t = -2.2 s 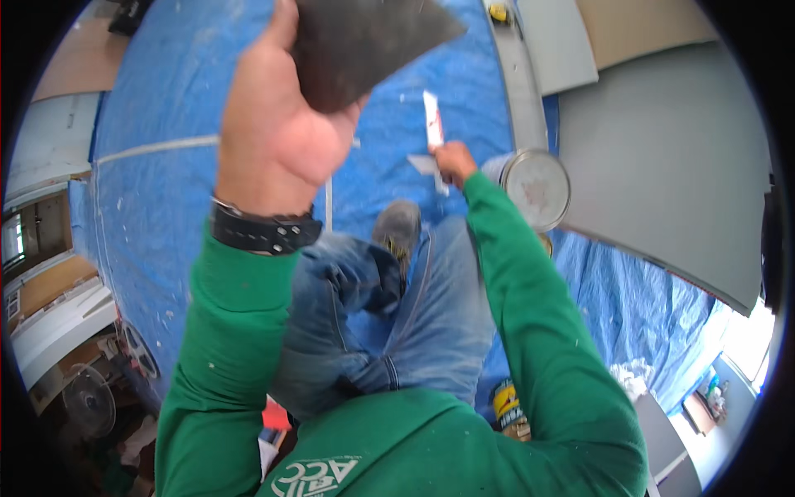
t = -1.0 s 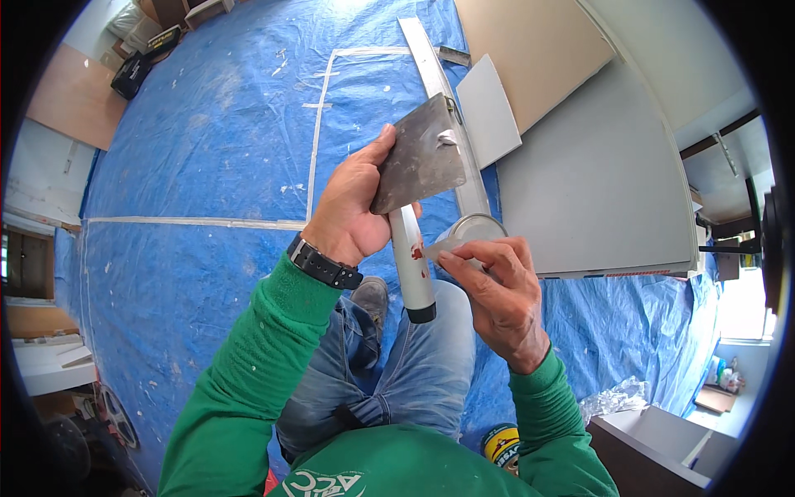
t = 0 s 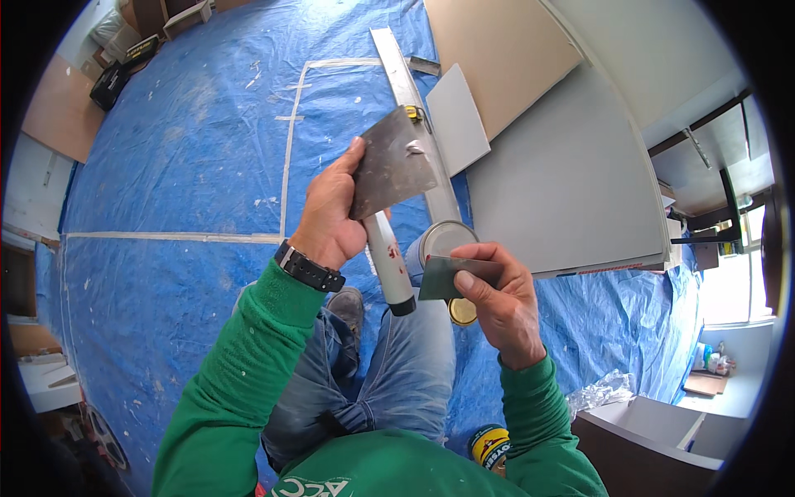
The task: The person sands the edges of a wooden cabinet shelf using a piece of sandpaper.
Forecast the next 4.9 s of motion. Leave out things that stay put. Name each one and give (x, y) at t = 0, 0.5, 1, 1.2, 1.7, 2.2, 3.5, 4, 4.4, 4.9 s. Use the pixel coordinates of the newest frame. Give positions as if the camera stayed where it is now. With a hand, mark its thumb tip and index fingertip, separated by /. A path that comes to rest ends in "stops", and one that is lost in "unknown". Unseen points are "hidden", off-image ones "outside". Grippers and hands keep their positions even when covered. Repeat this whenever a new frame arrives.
large dark metal mixing plate: (394, 164) (408, 180) (401, 192) (429, 180) hidden hidden hidden hidden hidden hidden
small flat gray scraper: (455, 278) (477, 286) (488, 347) (532, 305) hidden hidden hidden hidden hidden hidden
white tube with black cap: (389, 260) (382, 241) (412, 234) (412, 234) hidden hidden hidden hidden hidden hidden
left hand: (357, 141)/(376, 146) (391, 145)/(401, 163) (391, 170)/(390, 179) (433, 159)/(429, 162) unknown
right hand: (459, 274)/(454, 253) (485, 285)/(487, 274) (496, 348)/(499, 340) (530, 319)/(536, 300) unknown

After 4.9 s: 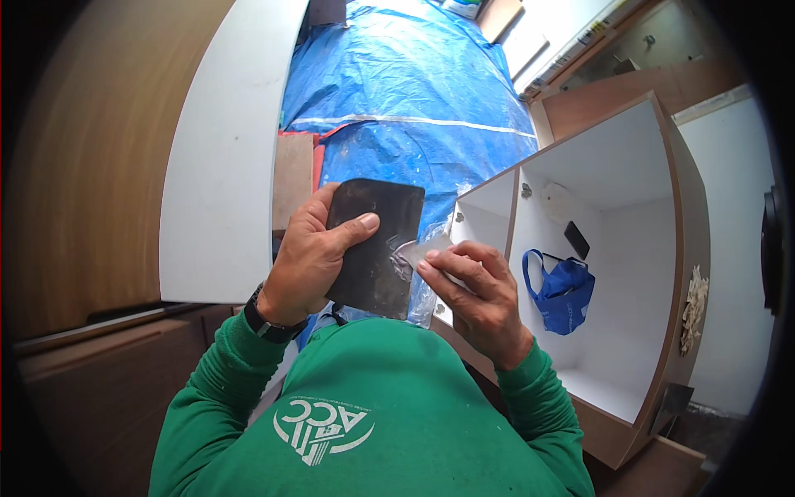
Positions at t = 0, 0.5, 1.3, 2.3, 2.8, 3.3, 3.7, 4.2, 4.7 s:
large dark metal mixing plate: (374, 246) (375, 215) (361, 199) (372, 222) (377, 223) (342, 223) (273, 362) outside outside
small flat gray scraper: (430, 253) (423, 221) (424, 206) (448, 242) (416, 247) (409, 236) (349, 333) (295, 494) outside
left hand: (375, 217)/(379, 198) (381, 184)/(390, 165) (347, 169)/(355, 158) (374, 190)/(382, 169) (380, 191)/(387, 170) (329, 195)/(332, 179) (245, 352)/(237, 330) outside outside
right hand: (442, 286)/(426, 267) (434, 254)/(419, 229) (425, 246)/(418, 215) (458, 274)/(448, 244) (434, 282)/(419, 254) (406, 280)/(397, 248) (371, 346)/(346, 328) (317, 495)/(291, 495) outside

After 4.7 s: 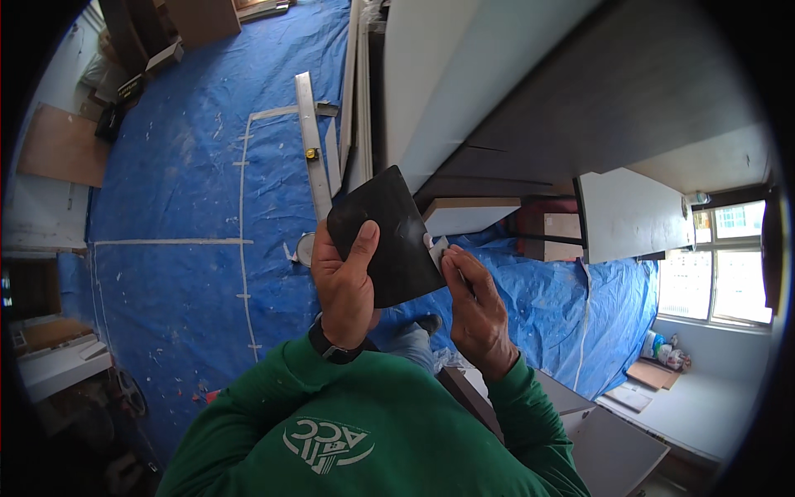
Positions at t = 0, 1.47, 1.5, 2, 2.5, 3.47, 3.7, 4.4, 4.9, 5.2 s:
large dark metal mixing plate: (388, 239) (279, 280) (284, 283) (293, 286) (222, 275) (214, 283) (214, 282) (219, 282) (233, 277) (278, 285)
small flat gray scraper: (440, 256) (326, 340) (324, 342) (334, 343) (267, 258) (238, 258) (238, 258) (243, 263) (252, 265) (306, 291)
white tube with black cap: hidden (299, 245) (299, 245) (292, 254) (230, 235) (222, 246) (223, 246) (228, 247) (245, 245) (288, 252)
left hand: (365, 225)/(363, 211) (280, 261)/(274, 261) (284, 262)/(278, 260) (291, 268)/(286, 272) (224, 263)/(223, 245) (210, 284)/(213, 261) (210, 283)/(214, 261) (214, 284)/(219, 259) (232, 274)/(236, 254) (278, 264)/(278, 251)
right hand: (457, 286)/(445, 259) (333, 334)/(329, 335) (332, 335)/(328, 336) (340, 336)/(338, 336) (266, 263)/(267, 255) (247, 275)/(234, 254) (246, 275)/(235, 255) (243, 273)/(238, 256) (255, 271)/(252, 258) (305, 294)/(307, 286)

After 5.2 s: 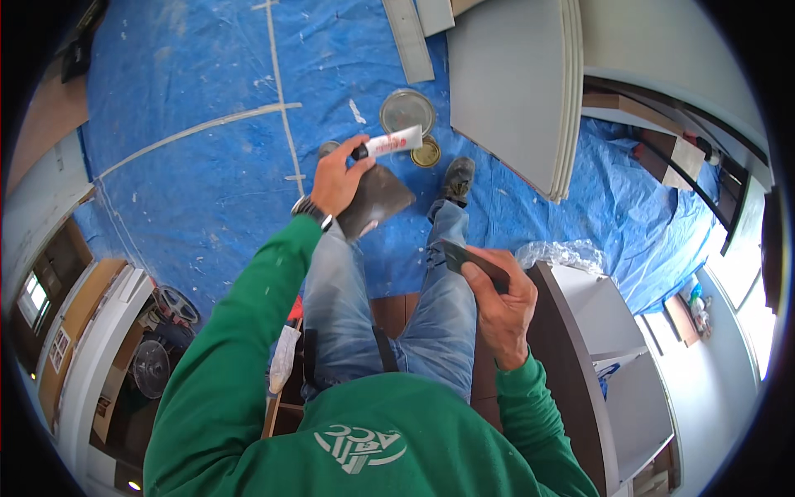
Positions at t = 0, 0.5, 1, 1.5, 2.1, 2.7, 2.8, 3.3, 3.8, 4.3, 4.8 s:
large dark metal mixing plate: (373, 199) (378, 156) (385, 259) (607, 451) (679, 411) (726, 374) (727, 367) (717, 381) (700, 393) (703, 386) (713, 378)
small flat gray scraper: (471, 265) (482, 281) (477, 363) (627, 453) (671, 429) (709, 393) (705, 393) (703, 396) (687, 410) (692, 405) (702, 395)
white tube with black cap: (389, 143) (401, 117) (401, 117) hidden hidden hidden hidden hidden hidden hidden hidden
left hand: (370, 162)/(365, 138) (372, 128)/(354, 109) (378, 244)/(395, 211) (627, 453)/(648, 418) (693, 408)/(697, 388) (734, 369)/(733, 360) (735, 363)/(733, 355) (722, 381)/(723, 373) (704, 394)/(703, 388) (705, 388)/(703, 383) (714, 380)/(711, 377)
right hand: (468, 270)/(471, 252) (480, 283)/(485, 274) (485, 387)/(478, 386) (605, 458)/(618, 470) (649, 441)/(666, 440) (694, 405)/(709, 403) (692, 403)/(706, 399) (692, 404)/(703, 402) (678, 416)/(687, 416) (685, 407)/(694, 408) (698, 397)/(704, 398)

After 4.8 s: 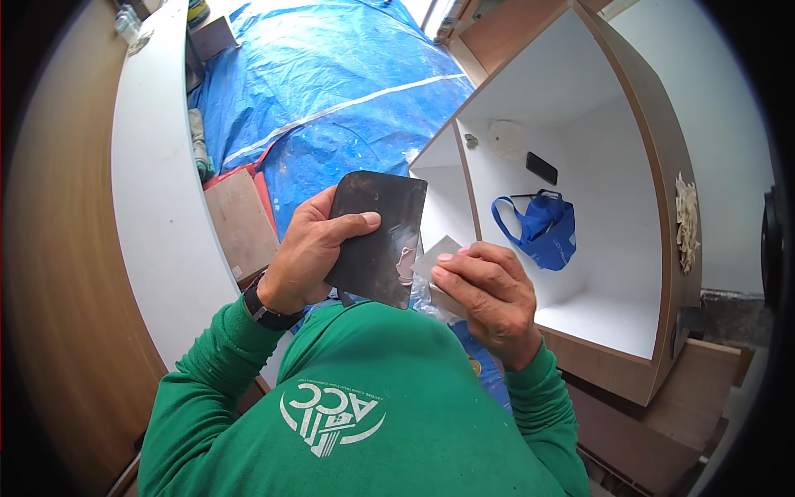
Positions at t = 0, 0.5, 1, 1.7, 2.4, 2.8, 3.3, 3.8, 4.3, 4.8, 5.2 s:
large dark metal mixing plate: (376, 237) (378, 204) (343, 149) (447, 214) (598, 312) (613, 333) (591, 332) (596, 343) (594, 324) (588, 323) (590, 337)
small flat gray scraper: (439, 261) (435, 236) (461, 259) (495, 290) (596, 383) (593, 386) (573, 383) (581, 375) (583, 383) (568, 381) (588, 393)
left hand: (376, 215)/(382, 195) (381, 184)/(392, 168) (326, 132)/(335, 119) (439, 201)/(440, 182) (606, 311)/(606, 292) (619, 333)/(629, 321) (600, 330)/(607, 320) (600, 342)/(612, 330) (600, 322)/(603, 306) (596, 317)/(598, 306) (601, 335)/(605, 324)
right hand: (446, 291)/(438, 270) (441, 273)/(441, 244) (403, 290)/(394, 268) (487, 311)/(515, 278) (582, 398)/(604, 386) (575, 397)/(595, 386) (558, 395)/(577, 382) (563, 398)/(581, 380) (559, 397)/(585, 382) (553, 403)/(571, 385) (566, 409)/(588, 392)

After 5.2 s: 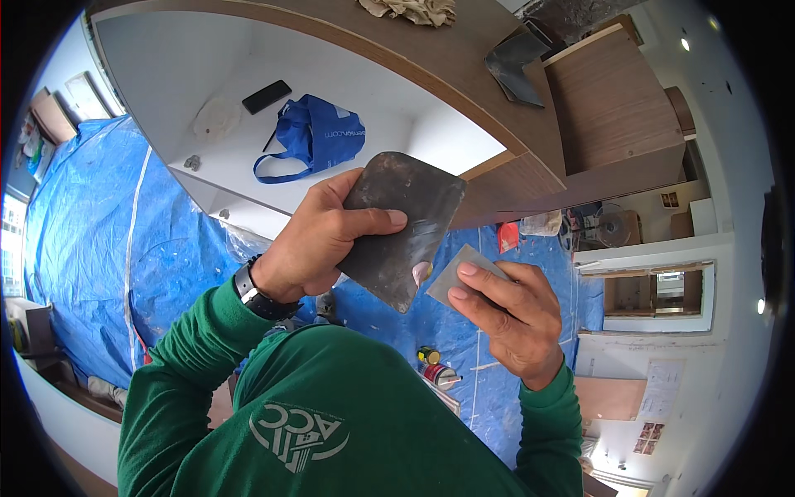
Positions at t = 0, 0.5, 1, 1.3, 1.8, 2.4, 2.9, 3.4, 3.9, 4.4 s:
large dark metal mixing plate: (396, 227) (377, 150) outside (359, 1) (359, 8) (354, 2) (355, 1) outside outside outside
small flat gray scraper: (462, 278) (509, 257) (549, 188) (545, 181) (546, 179) (548, 183) (545, 178) (548, 191) (552, 206) (533, 210)
left hand: (400, 217)/(405, 185) (367, 136)/(370, 102) outside outside outside outside outside outside outside outside
right hand: (461, 310)/(453, 291) (518, 285)/(510, 265) (541, 217)/(531, 193) (535, 211)/(528, 184) (538, 208)/(531, 183) (540, 215)/(537, 189) (537, 204)/(534, 182) (549, 222)/(545, 198) (561, 208)/(562, 204) (537, 218)/(540, 214)

